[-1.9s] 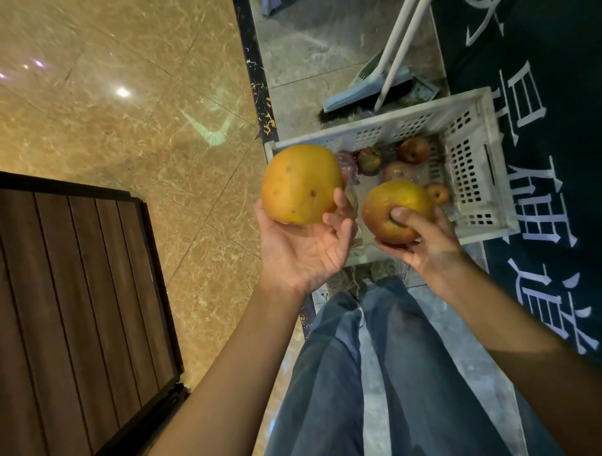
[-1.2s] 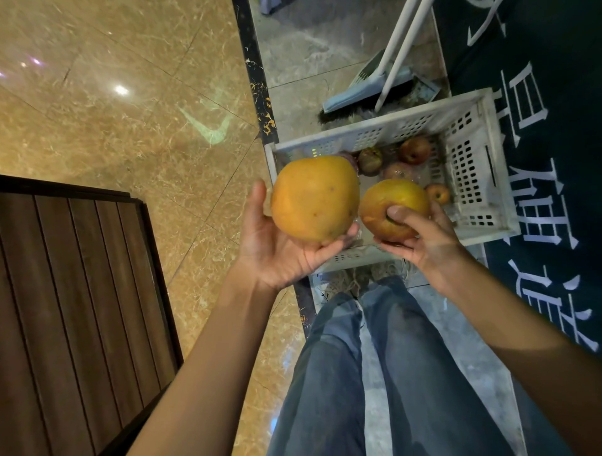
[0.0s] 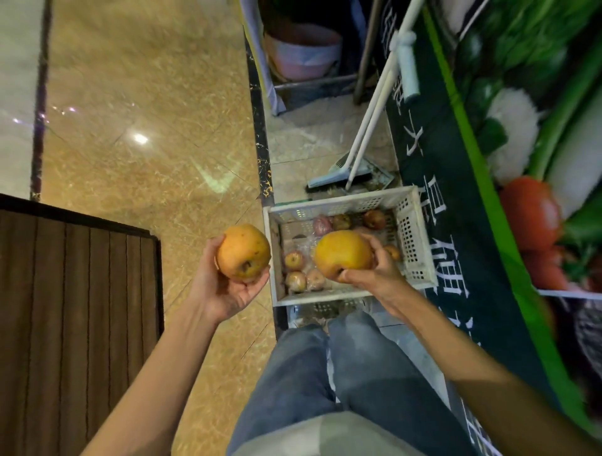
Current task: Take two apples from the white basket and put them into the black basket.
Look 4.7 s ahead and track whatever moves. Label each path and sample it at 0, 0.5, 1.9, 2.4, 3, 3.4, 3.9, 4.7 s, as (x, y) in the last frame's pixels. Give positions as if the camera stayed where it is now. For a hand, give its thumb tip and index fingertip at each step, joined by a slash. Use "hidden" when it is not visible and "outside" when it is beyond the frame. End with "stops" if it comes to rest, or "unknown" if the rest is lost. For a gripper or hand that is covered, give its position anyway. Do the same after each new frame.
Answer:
yellow apple: (243, 253) (305, 246) outside outside outside outside outside outside
orange-yellow apple: (342, 255) (411, 290) outside outside outside outside outside outside
left hand: (233, 233)/(264, 252) (307, 223)/(322, 259) outside outside outside outside outside outside
right hand: (338, 274)/(353, 234) (394, 307)/(433, 274) outside outside outside outside outside outside

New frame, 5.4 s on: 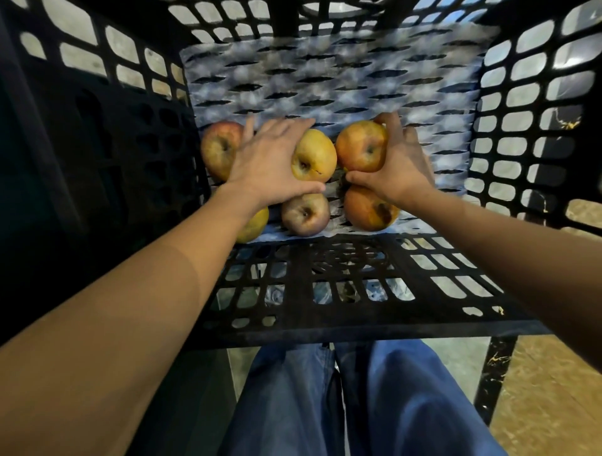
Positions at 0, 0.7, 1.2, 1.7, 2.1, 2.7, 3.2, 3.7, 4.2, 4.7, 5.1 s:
left hand: (326, 184)/(309, 114) (330, 176)/(298, 117) (313, 192)/(286, 141) unknown
right hand: (348, 172)/(377, 117) (348, 177)/(376, 118) (378, 183)/(404, 128) unknown

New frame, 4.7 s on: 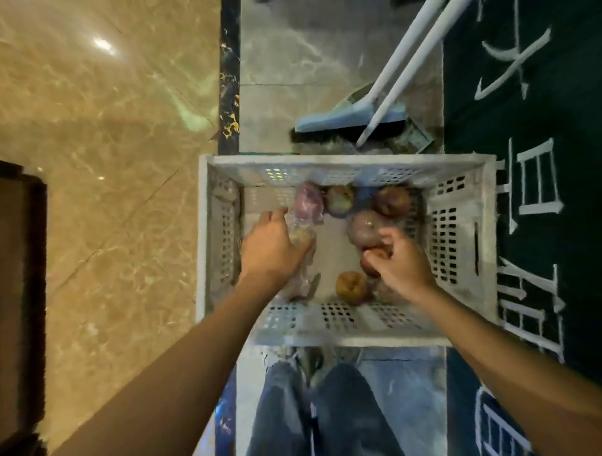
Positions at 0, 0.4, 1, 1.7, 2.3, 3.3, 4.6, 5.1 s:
plastic-wrapped red apple: (309, 201) (311, 194) (313, 195) (257, 263) hidden (167, 324) (163, 324) (169, 300)
yellow-green apple: (340, 198) (339, 198) (349, 197) (354, 260) (354, 358) (345, 398) (283, 444) (297, 399)
left hand: (314, 231)/(285, 206) (326, 210)/(313, 205) (331, 202)/(320, 199) (250, 243)/(260, 245) unknown
right hand: (362, 254)/(376, 234) (328, 207)/(348, 196) (334, 203)/(361, 190) (355, 252)/(350, 261) (451, 425)/(316, 313) outside/(289, 361) (243, 455)/outside (274, 389)/(247, 421)

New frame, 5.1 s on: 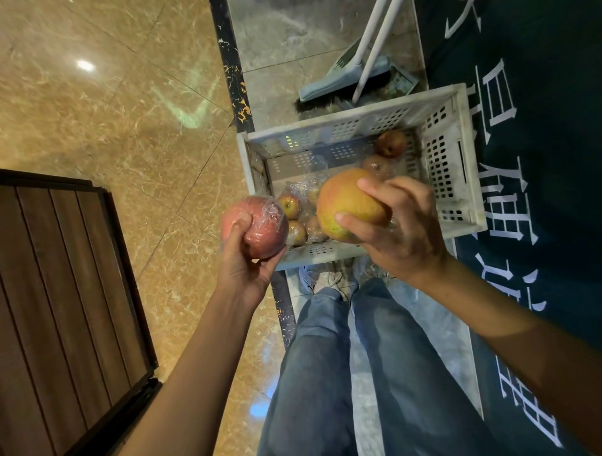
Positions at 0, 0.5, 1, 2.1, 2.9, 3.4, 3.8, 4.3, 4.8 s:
plastic-wrapped red apple: (255, 227) (259, 207) (284, 171) (279, 168) stops
yellow-green apple: (353, 205) (337, 184) (350, 164) (357, 188) (410, 186) (406, 185) (403, 169) (402, 188) (395, 203)
plastic-wrapped pale pink apple: (376, 166) (376, 166) (376, 166) (376, 166) (382, 169) (362, 164) (314, 167) (295, 183) (281, 200)
left hand: (252, 215)/(252, 219) (260, 191)/(257, 195) (301, 155)/(285, 167) (296, 163)/(278, 161) (381, 184)/(383, 155) (365, 167)/(348, 160) (312, 168)/(316, 175) (249, 173)/(311, 187) (303, 217)/(264, 185)
right hand: (341, 212)/(337, 205) (336, 197)/(342, 164) (339, 176)/(354, 152) (347, 200)/(361, 180) (397, 194)/(418, 178) (390, 190)/(417, 176) (385, 181)/(414, 155) (383, 206)/(411, 169) (374, 222)/(408, 181)

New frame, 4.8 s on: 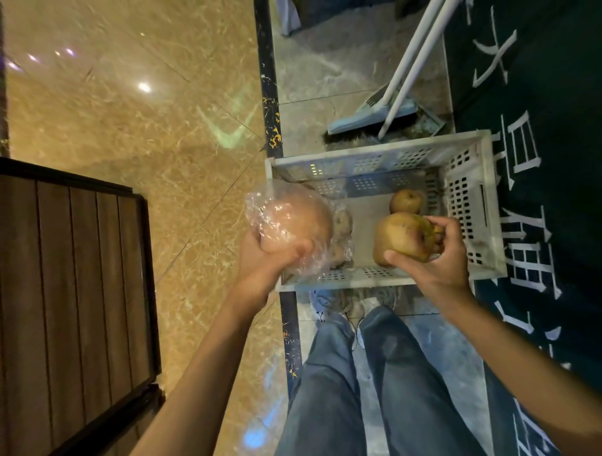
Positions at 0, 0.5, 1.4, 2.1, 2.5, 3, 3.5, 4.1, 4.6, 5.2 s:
yellow-green apple: (404, 239) (392, 235) (391, 222) (393, 227) (403, 231) (434, 236) (431, 232) (416, 238) (380, 241) (380, 248)
plastic-wrapped pale pink apple: (294, 224) (300, 228) (312, 187) (335, 188) (339, 194) stops
bruised red apple: (407, 202) (407, 202) (407, 202) (407, 202) (407, 202) (408, 198) (407, 199) (346, 219) (281, 227) (254, 244)
left hand: (313, 242)/(282, 209) (331, 252)/(294, 204) (325, 179)/(300, 184) (347, 190)/(323, 186) (350, 198)/(324, 178) (400, 211)/(411, 187) (414, 208)/(408, 188) (337, 213)/(339, 222) (265, 214)/(318, 235) (238, 226)/(305, 242)
right hand: (382, 255)/(419, 219) (370, 251)/(407, 214) (374, 230)/(400, 209) (383, 235)/(398, 217) (391, 236)/(409, 223) (422, 240)/(443, 227) (421, 236)/(440, 225) (399, 245)/(426, 226) (360, 249)/(393, 223) (360, 259)/(396, 228)

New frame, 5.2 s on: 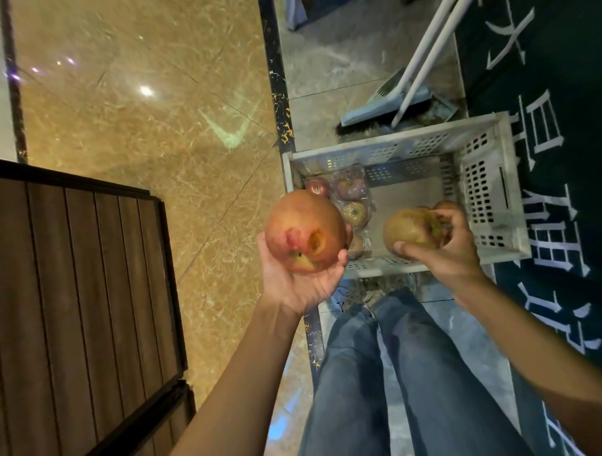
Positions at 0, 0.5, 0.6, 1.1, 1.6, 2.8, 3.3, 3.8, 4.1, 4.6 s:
yellow-green apple: (412, 232) (410, 240) (411, 241) (487, 243) outside outside outside outside outside outside
bruised red apple: (305, 231) (305, 225) (305, 229) (298, 267) (403, 208) outside outside outside outside outside
left hand: (275, 218)/(343, 229) (277, 208)/(337, 220) (279, 210)/(337, 223) (261, 234)/(329, 278) (399, 143)/(429, 216) outside outside outside outside outside
right hand: (393, 244)/(427, 212) (390, 249)/(424, 220) (393, 250)/(427, 221) (461, 263)/(513, 213) outside outside outside outside outside outside

